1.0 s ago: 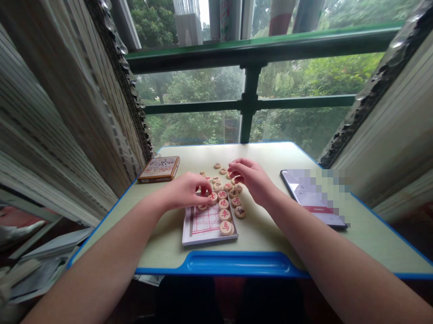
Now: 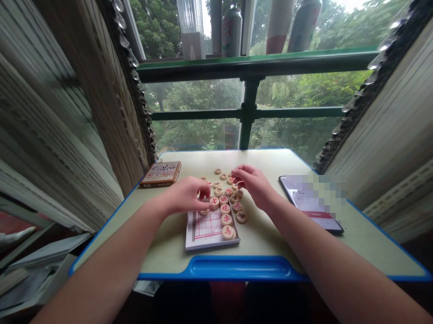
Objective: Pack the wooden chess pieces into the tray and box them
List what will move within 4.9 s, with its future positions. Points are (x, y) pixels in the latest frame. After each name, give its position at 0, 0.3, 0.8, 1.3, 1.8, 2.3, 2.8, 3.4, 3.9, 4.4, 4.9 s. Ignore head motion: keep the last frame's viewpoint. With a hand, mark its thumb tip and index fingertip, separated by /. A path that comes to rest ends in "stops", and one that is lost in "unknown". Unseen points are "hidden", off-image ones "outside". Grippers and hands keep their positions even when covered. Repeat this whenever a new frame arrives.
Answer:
round wooden chess piece with red character: (204, 211) (205, 209) (207, 217) (203, 211) (204, 211) (205, 210) (208, 211) (208, 211) (209, 211) (214, 214) (214, 214)
left hand: (211, 206)/(206, 202) (205, 213)/(201, 209) (208, 223)/(205, 215) (204, 216)/(201, 209) (206, 218)/(202, 208) (205, 215)/(199, 208) (205, 215)/(199, 211) (208, 214)/(199, 212) (210, 214)/(200, 212) (205, 207)/(199, 207) (205, 194)/(196, 198)
right hand: (232, 172)/(233, 175) (232, 172)/(234, 175) (229, 192)/(227, 194) (228, 195)/(227, 198) (227, 193)/(225, 197) (228, 193)/(226, 196) (228, 192)/(226, 195) (228, 192)/(226, 196) (228, 192)/(225, 196) (230, 187)/(227, 191) (247, 183)/(245, 183)

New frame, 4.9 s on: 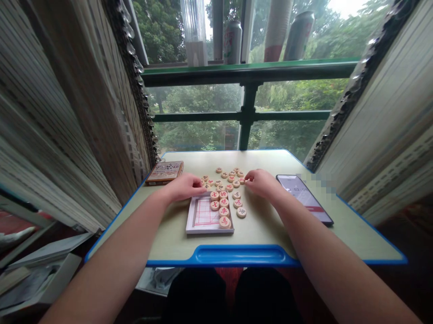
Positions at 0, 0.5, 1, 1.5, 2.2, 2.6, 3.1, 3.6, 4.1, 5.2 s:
round wooden chess piece with red character: (243, 181) (246, 180) (248, 180) (244, 179) (230, 182) (224, 180) (212, 183) (214, 214) hidden hidden
left hand: (208, 190)/(199, 194) (210, 191)/(202, 195) (207, 177)/(202, 184) (206, 178)/(200, 186) (207, 177)/(202, 185) (220, 190)/(219, 183) (213, 181)/(214, 182) (216, 209)/(205, 206) (214, 212)/(210, 210) (217, 208)/(217, 205)
right hand: (246, 180)/(245, 181) (242, 181)/(241, 180) (247, 183)/(244, 178) (241, 182)/(239, 180) (226, 186)/(229, 181) (220, 186)/(219, 185) (226, 183)/(224, 184) (222, 191)/(222, 195) (226, 184)/(224, 187) (224, 186)/(223, 190)

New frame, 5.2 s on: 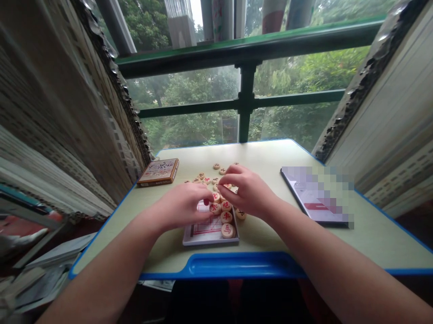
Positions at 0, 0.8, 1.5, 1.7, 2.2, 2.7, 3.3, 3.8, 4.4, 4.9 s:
left hand: (212, 211)/(213, 207) (216, 212)/(209, 208) (215, 211)/(210, 207) (215, 211)/(210, 207) (214, 204)/(209, 205) (215, 194)/(212, 194) (215, 195)/(214, 196) (214, 191)/(212, 196) (207, 196)/(212, 197) (208, 204)/(215, 196)
right hand: (219, 187)/(219, 191) (223, 180)/(223, 184) (225, 178)/(224, 181) (224, 178)/(223, 181) (225, 178)/(224, 182) (227, 176)/(226, 181) (228, 175)/(228, 180) (215, 206)/(214, 205) (215, 210)/(212, 208) (215, 209)/(213, 208)

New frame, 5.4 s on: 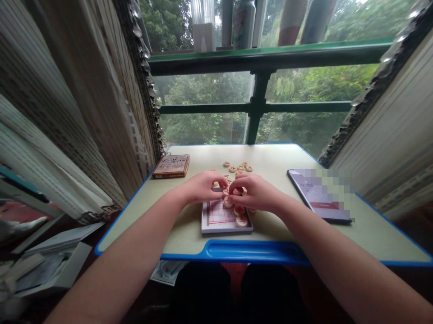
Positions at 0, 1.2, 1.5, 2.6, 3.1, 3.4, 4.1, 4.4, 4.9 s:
round wooden chess piece with red character: hidden hidden hidden hidden hidden (239, 182) (241, 177) (241, 178) (219, 204)
left hand: (224, 195)/(227, 190) (228, 206)/(230, 191) (226, 206)/(230, 188) (229, 188)/(236, 190) (232, 188)/(239, 193) (227, 182)/(233, 184) (216, 187)/(219, 188) (219, 185)/(218, 186) (218, 184)/(216, 187)
right hand: (230, 197)/(230, 198) (231, 197)/(231, 203) (235, 182)/(235, 190) (241, 181)/(237, 181) (241, 180)/(238, 180) (242, 180)/(240, 180) (241, 178)/(243, 177) (239, 178)/(241, 177) (220, 204)/(221, 202)

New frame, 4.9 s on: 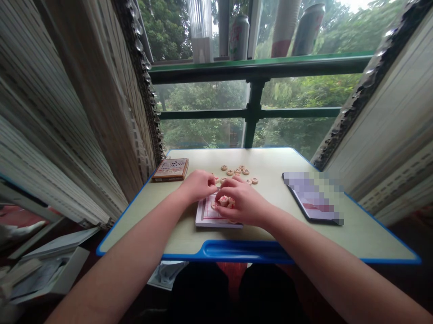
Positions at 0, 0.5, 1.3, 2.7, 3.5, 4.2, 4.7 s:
round wooden chess piece with red character: (216, 205) (217, 214) (217, 214) (223, 211) stops
left hand: (215, 186)/(214, 189) (209, 185)/(214, 190) (215, 215)/(217, 215) (221, 212)/(217, 211) stops
right hand: (217, 205)/(218, 204) (221, 202)/(220, 200) (247, 195)/(243, 194) (236, 207)/(227, 210) (237, 208)/(230, 209) (237, 219)/(229, 217) (237, 220)/(230, 217)

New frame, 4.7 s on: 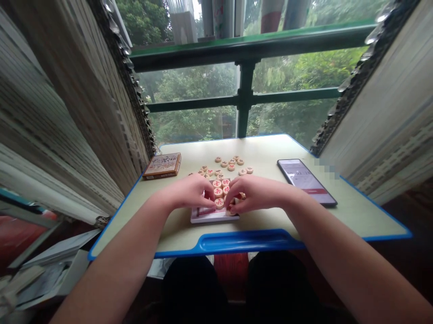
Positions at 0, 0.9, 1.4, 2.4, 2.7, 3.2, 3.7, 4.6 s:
left hand: (216, 206)/(213, 204) (216, 208)/(210, 206) (209, 182)/(210, 176) (206, 181)/(204, 184) stops
right hand: (233, 212)/(226, 209) (240, 189)/(238, 189) (240, 191)/(239, 187) (223, 207)/(222, 203) (221, 206)/(225, 202) (221, 207)/(220, 202) (220, 206)/(220, 203) (222, 206)/(221, 207)

